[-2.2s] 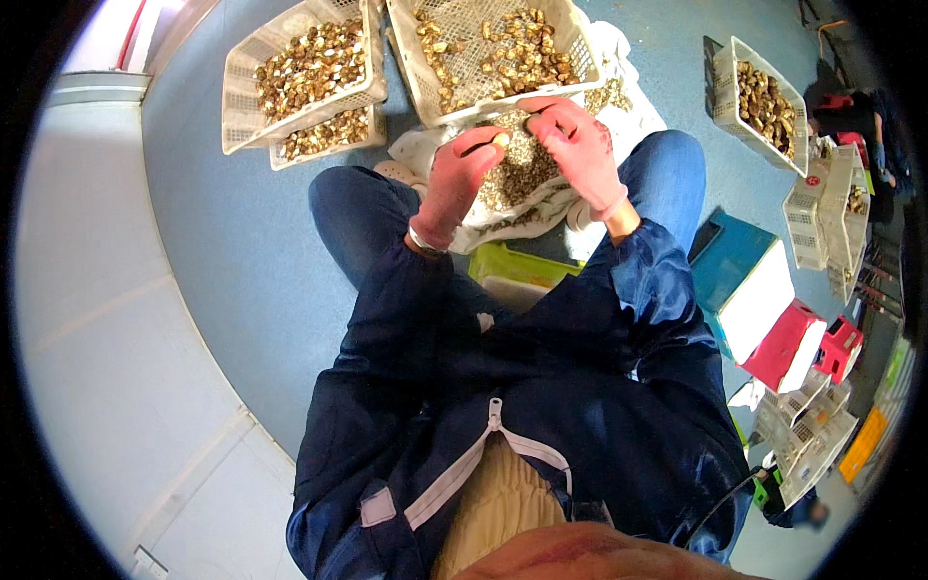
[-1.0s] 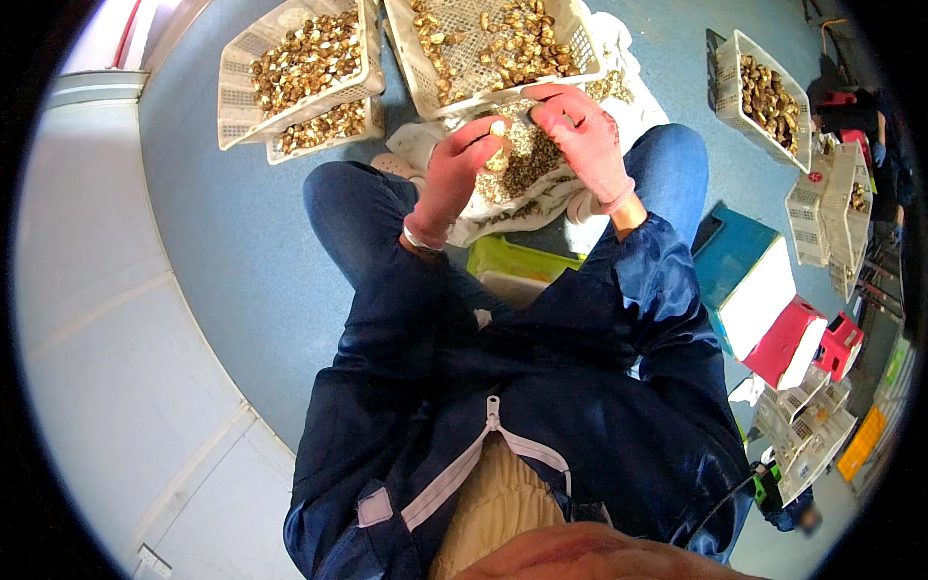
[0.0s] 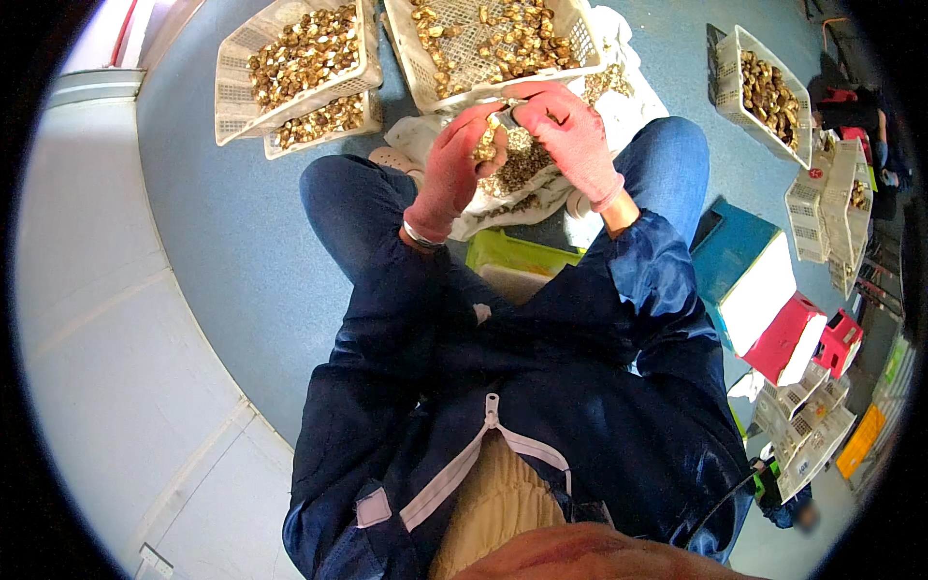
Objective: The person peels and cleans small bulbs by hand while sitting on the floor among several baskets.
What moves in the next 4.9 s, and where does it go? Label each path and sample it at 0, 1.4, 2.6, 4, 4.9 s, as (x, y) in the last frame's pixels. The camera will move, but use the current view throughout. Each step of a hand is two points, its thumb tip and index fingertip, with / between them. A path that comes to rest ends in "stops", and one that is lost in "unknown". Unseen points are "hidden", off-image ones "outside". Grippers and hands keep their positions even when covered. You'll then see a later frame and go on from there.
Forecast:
small metal scraper blade: (513, 112) (520, 106) (524, 116) (548, 103) (549, 103)
brown and cream bulbs: (489, 139) (474, 134) (491, 100) (427, 74) (528, 111)
left hand: (491, 135)/(500, 112) (454, 109)/(497, 107) (498, 135)/(495, 110) (411, 62)/(429, 58) (537, 131)/(544, 116)
right hand: (524, 117)/(520, 118) (530, 111)/(526, 107) (544, 108)/(529, 114) (565, 97)/(553, 104) (561, 103)/(554, 108)

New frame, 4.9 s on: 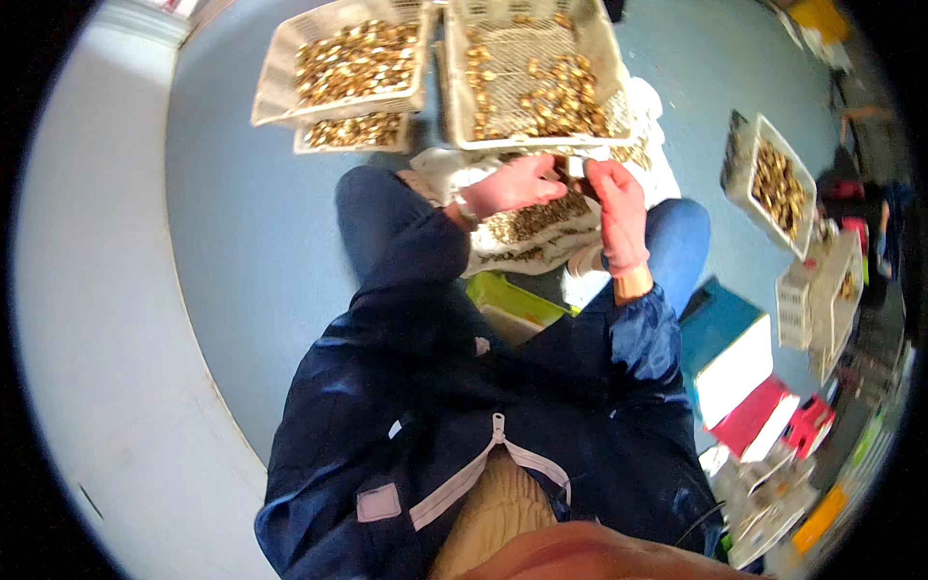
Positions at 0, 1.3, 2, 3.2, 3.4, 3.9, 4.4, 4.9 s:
small metal scraper blade: (574, 167) (591, 200) (570, 204) (575, 177) (573, 178) (562, 175) (563, 155) (560, 163)
left hand: (558, 190)/(566, 176) (427, 50)/(430, 48) (549, 117)/(549, 93) (551, 173)/(553, 157) (554, 171)/(556, 154) (538, 155)/(548, 149) (534, 173)/(552, 157) (538, 174)/(548, 151)
right hand: (586, 169)/(578, 172) (596, 207)/(595, 205) (577, 215)/(578, 210) (582, 168)/(571, 167) (578, 173)/(568, 173) (568, 179)/(564, 185) (571, 164)/(572, 157) (565, 175)/(568, 174)

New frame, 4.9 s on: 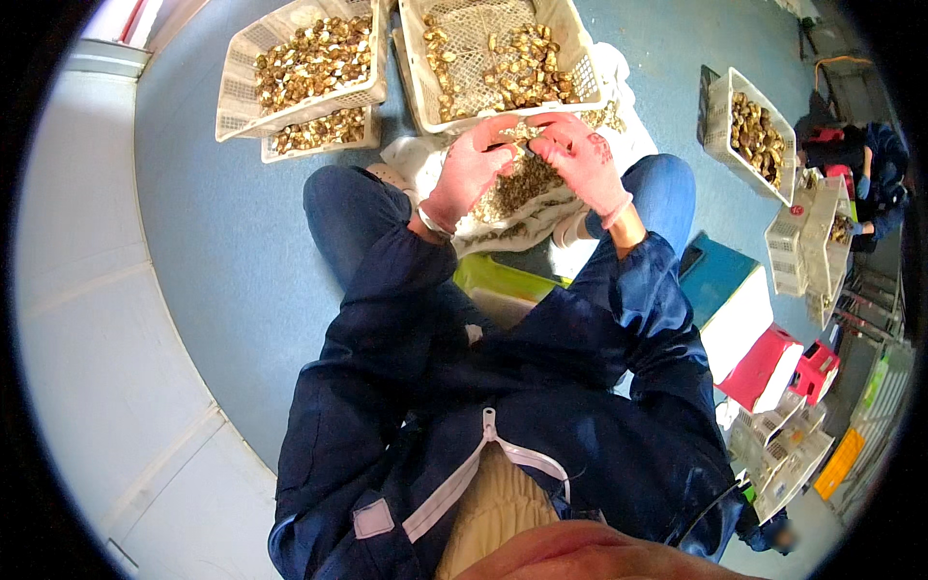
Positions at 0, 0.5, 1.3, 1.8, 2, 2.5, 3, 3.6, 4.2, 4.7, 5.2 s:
brown and cream bulbs: (516, 139) (509, 142) (515, 149) (506, 151) (505, 147) (500, 149) (495, 150) (494, 145) (500, 140) stops
left hand: (512, 148)/(519, 123) (512, 157)/(513, 119) (519, 167)/(532, 144) (509, 160)/(517, 141) (505, 152)/(511, 135) (508, 157)/(507, 134) (504, 158)/(502, 130) (501, 153)/(501, 117) (491, 151)/(506, 118) (493, 150)/(504, 114) (497, 149)/(499, 114)
right hand: (539, 145)/(542, 144) (535, 142)/(536, 140) (535, 143)/(531, 140) (537, 141)/(533, 134) (531, 146)/(529, 138) (531, 143)/(527, 139) (529, 141)/(526, 139) (534, 132)/(538, 134) (531, 136)/(532, 138) (541, 126)/(540, 129) (541, 126)/(542, 132)

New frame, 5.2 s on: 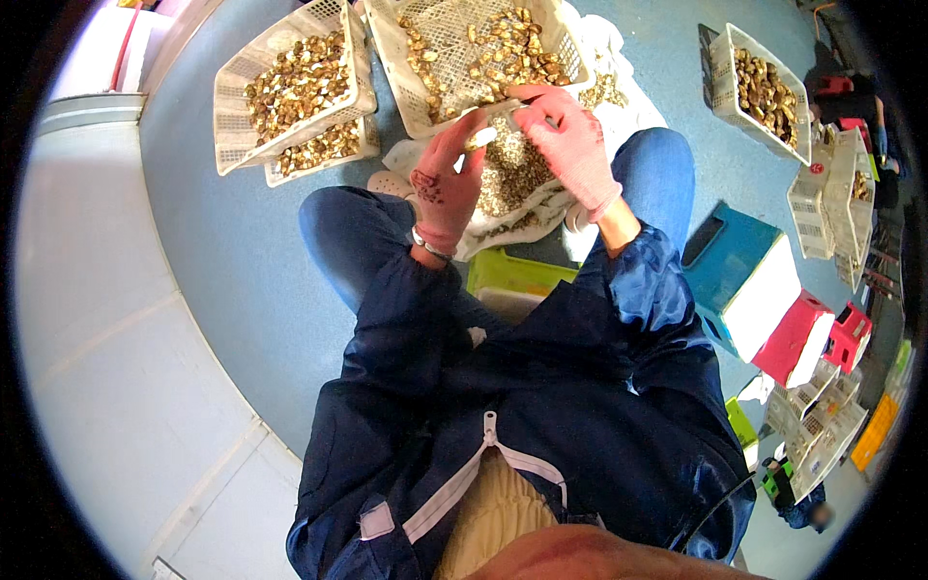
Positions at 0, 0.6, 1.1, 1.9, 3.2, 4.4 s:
small metal scraper blade: (516, 116) (532, 116) (590, 106) (570, 109) (502, 130) (510, 119)
brown and cream bulbs: (480, 139) (410, 121) hidden hidden hidden hidden
brown and cream bulbs: hidden hidden hidden (500, 74) (488, 149) (486, 148)
left hand: (481, 149)/(475, 114) (415, 126)/(404, 101) (440, 81)/(430, 70) (490, 71)/(503, 62) (499, 157)/(489, 137) (489, 160)/(491, 141)
right hand: (519, 121)/(522, 127) (540, 120)/(541, 121) (601, 111)/(592, 114) (582, 116)/(578, 115) (510, 141)/(509, 130) (513, 134)/(508, 128)

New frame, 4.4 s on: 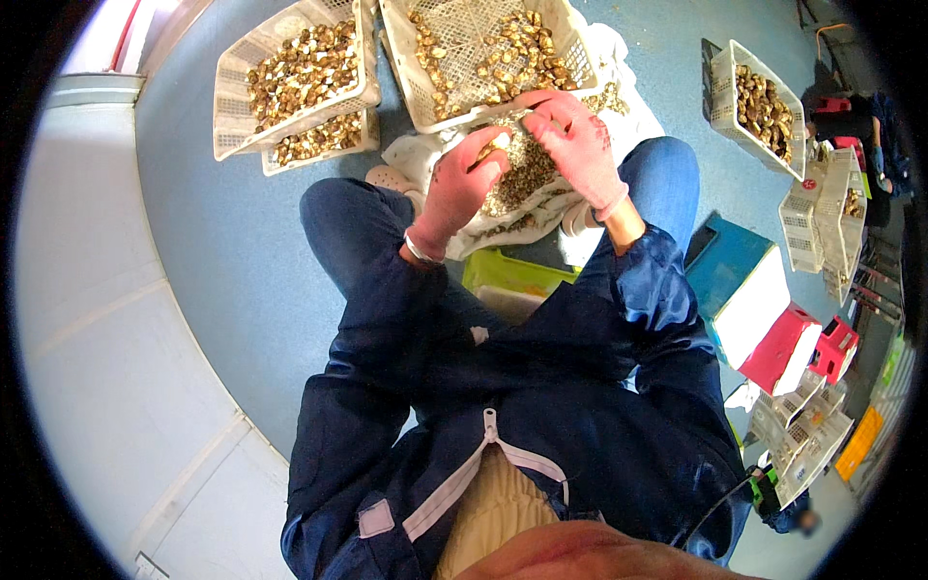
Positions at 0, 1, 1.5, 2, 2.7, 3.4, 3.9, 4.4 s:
small metal scraper blade: (523, 117) (510, 125) (501, 128) (496, 131) (533, 134) (528, 123) (533, 153) (532, 156)
brown and cream bulbs: (496, 145) (496, 149) (483, 164) (471, 167) (290, 94) hidden hidden hidden
left hand: (499, 157)/(500, 139) (489, 150)/(501, 129) (480, 145)/(498, 128) (470, 143)/(490, 147) (276, 95)/(307, 70) (524, 141)/(526, 123) (482, 154)/(482, 140) (385, 107)/(396, 95)
right hand: (526, 132)/(520, 126) (519, 136)/(515, 130) (520, 134)/(515, 130) (520, 134)/(516, 132) (541, 130)/(543, 131) (539, 112)/(539, 114) (532, 157)/(544, 158) (487, 205)/(498, 197)

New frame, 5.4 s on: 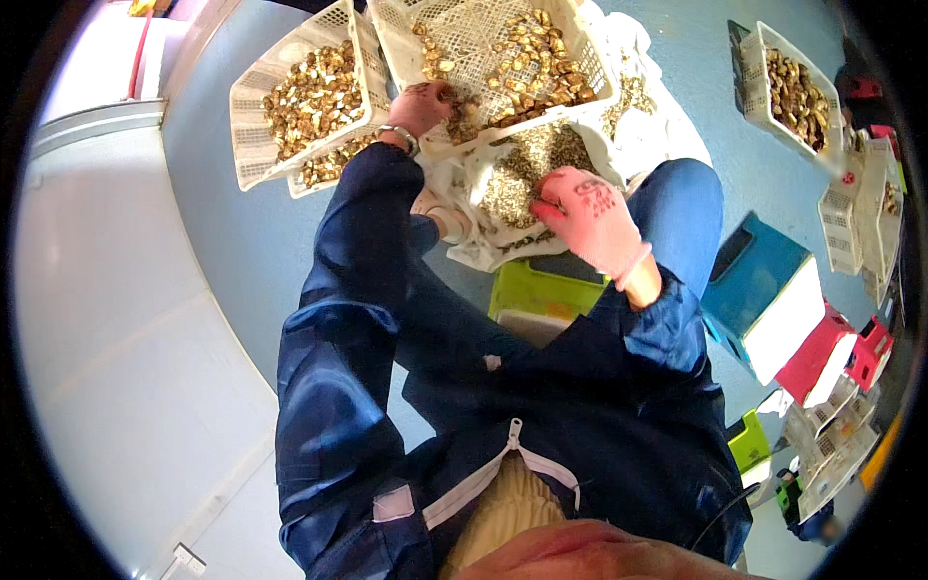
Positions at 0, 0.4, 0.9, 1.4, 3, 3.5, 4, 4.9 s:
small metal scraper blade: (538, 196) (543, 224) (558, 147) (528, 159) (523, 157) (527, 152) (521, 153) (506, 172)
brown and cream bulbs: hidden hidden (475, 68) (509, 166) (511, 185) (506, 185) (502, 186) (497, 188)
left hand: (444, 103)/(444, 91) (481, 112)/(472, 115) (469, 83)/(475, 57) (495, 178)/(507, 159) (515, 210)/(522, 186) (515, 200)/(511, 169) (515, 200)/(505, 169) (512, 197)/(503, 171)
right hand: (546, 211)/(547, 201) (546, 237)/(560, 228) (569, 147)/(571, 151) (533, 165)/(530, 151) (530, 173)/(525, 167) (530, 167)/(526, 160) (523, 174)/(520, 163) (519, 183)/(516, 178)

